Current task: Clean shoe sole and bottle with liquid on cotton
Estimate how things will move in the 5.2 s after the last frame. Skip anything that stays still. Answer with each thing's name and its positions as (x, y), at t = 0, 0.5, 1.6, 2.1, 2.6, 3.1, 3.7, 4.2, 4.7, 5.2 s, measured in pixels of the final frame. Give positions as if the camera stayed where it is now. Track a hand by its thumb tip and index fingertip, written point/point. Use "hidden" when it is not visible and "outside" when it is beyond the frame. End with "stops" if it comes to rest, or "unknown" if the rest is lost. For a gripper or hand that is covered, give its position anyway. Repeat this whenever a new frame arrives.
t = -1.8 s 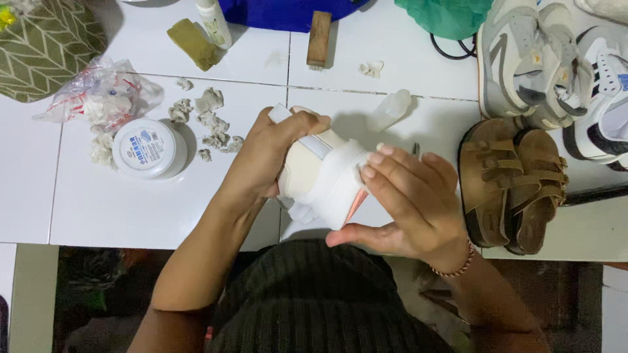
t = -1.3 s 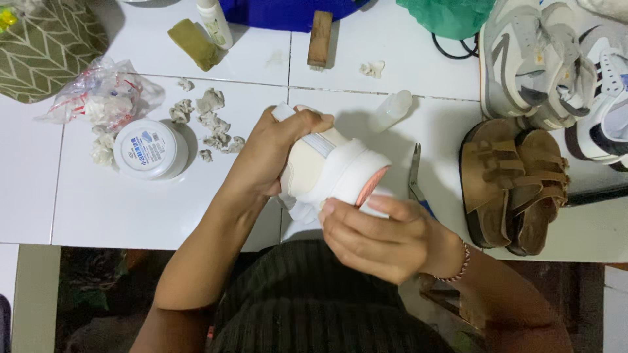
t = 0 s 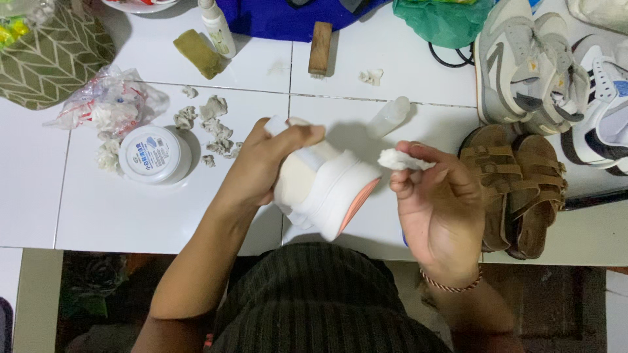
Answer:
beige sneaker with white sole: (322, 186) (305, 229) (307, 247) (300, 226) (293, 125) stops
white cotton wad: (400, 160) (376, 199) (335, 239) (389, 207) (404, 170) (390, 180) (340, 131) hidden hidden hidden
left hand: (311, 134)/(312, 151) (300, 195)/(274, 194) (296, 257)/(260, 258) (283, 242)/(245, 247) (320, 207)/(293, 200) (386, 195)/(397, 149) (336, 139)/(330, 130) (382, 111)/(390, 89) (389, 129)/(388, 96) (386, 153)/(386, 119)
right hand: (439, 174)/(421, 158) (393, 210)/(390, 194) (347, 252)/(338, 256) (413, 211)/(406, 205) (430, 176)/(419, 167) (400, 192)/(398, 177) (388, 136)/(419, 106) (405, 117)/(424, 89) (402, 121)/(424, 84) (401, 122)/(424, 86)

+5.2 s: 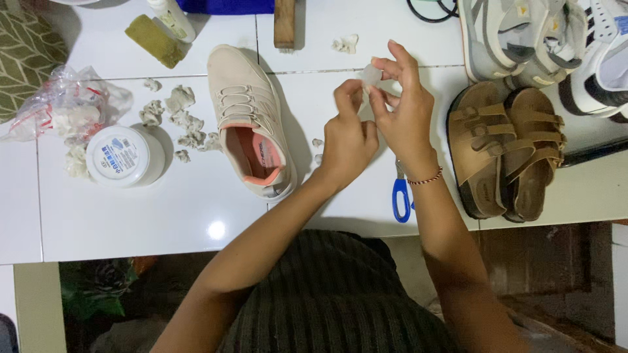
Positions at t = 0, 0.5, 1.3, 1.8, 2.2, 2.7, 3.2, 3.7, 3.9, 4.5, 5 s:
white cotton wad: hidden hidden hidden hidden hidden (347, 123) (318, 121) (312, 113) (319, 111) stops
small translucent plastic bottle: (367, 86) (360, 91) (359, 94) (365, 95) (365, 95) (365, 90) (365, 90) (365, 88) (369, 84) (366, 67) (366, 68)
translucent bottle cap: (371, 76) (370, 75) (367, 81) (375, 82) (376, 82) (387, 91) (399, 101) hidden hidden hidden hidden
left hand: (362, 129)/(358, 92) (352, 128)/(343, 96) (343, 119)/(335, 93) (350, 124)/(334, 96) (339, 120)/(334, 94) (336, 144)/(321, 110) (322, 125)/(307, 107) (308, 120)/(303, 104) (314, 127)/(305, 100) (316, 127)/(312, 101) (315, 126)/(310, 100)
right hand: (374, 93)/(392, 49) (369, 93)/(388, 55) (368, 99)/(383, 63) (373, 99)/(393, 68) (373, 100)/(393, 69) (371, 130)/(371, 116) (387, 109)/(396, 92) (357, 106)/(383, 80) (369, 96)/(376, 74) (357, 71)/(346, 82) (372, 71)/(353, 75)

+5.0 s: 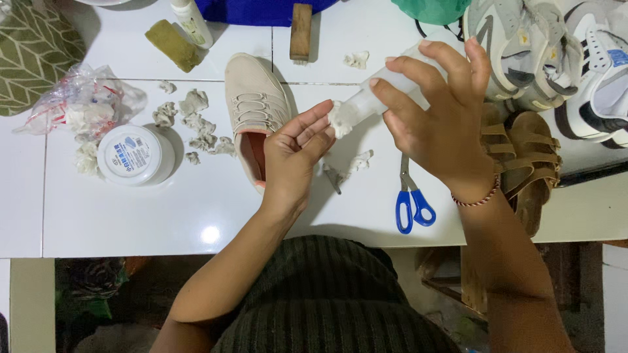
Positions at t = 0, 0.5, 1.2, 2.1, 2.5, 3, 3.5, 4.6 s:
beige sneaker with white sole: (256, 113) (256, 113) (256, 113) (256, 113) (256, 113) (256, 113) (266, 129) (255, 189)
white cotton wad: (339, 120) (339, 118) (337, 125) (363, 128) (363, 154) (366, 147) (394, 146) (379, 173)
small translucent plastic bottle: (392, 84) (400, 80) (389, 99) stops
left hand: (333, 136)/(329, 110) (331, 137)/(327, 111) (332, 141)/(323, 111) (334, 148)/(325, 104) (357, 158)/(351, 136) (343, 149)/(327, 127) (231, 53)/(227, 61) (251, 49)/(296, 63)
right hand: (392, 87)/(377, 90) (394, 98)/(402, 67) (391, 115)/(428, 81) (368, 140)/(373, 131) (366, 161)/(369, 151) (377, 154)/(375, 149) (396, 158)/(399, 148) (382, 182)/(381, 190)

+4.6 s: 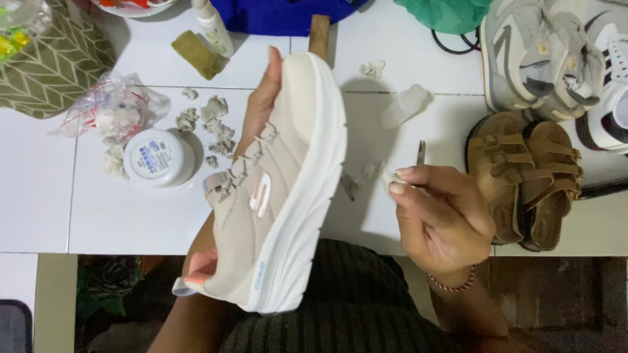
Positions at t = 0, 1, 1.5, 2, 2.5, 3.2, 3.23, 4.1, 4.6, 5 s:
beige sneaker with white sole: (275, 191) (282, 211) (281, 210) (287, 213) (290, 216) (294, 213) (293, 214) (302, 213) (306, 204) (302, 169)
white cotton wad: (394, 179) (365, 190) (371, 203) (352, 172) hidden hidden hidden (364, 70) (402, 76) (386, 115)
left hand: (272, 59)/(314, 72) (290, 63)/(328, 74) (286, 75)/(330, 78) (291, 78)/(323, 82) (300, 80)/(330, 86) (302, 77)/(331, 88) (302, 78)/(331, 88) (296, 94)/(337, 104) (253, 281)/(259, 232) (249, 245)/(240, 185)
right hand: (396, 188)/(395, 196) (375, 196)/(366, 188) (389, 213)/(376, 211) (364, 185)/(357, 178) (354, 215)/(343, 208) (316, 253)/(325, 250) (314, 267)/(316, 261) (374, 78)/(367, 70) (407, 84)/(401, 84) (490, 163)/(479, 165)

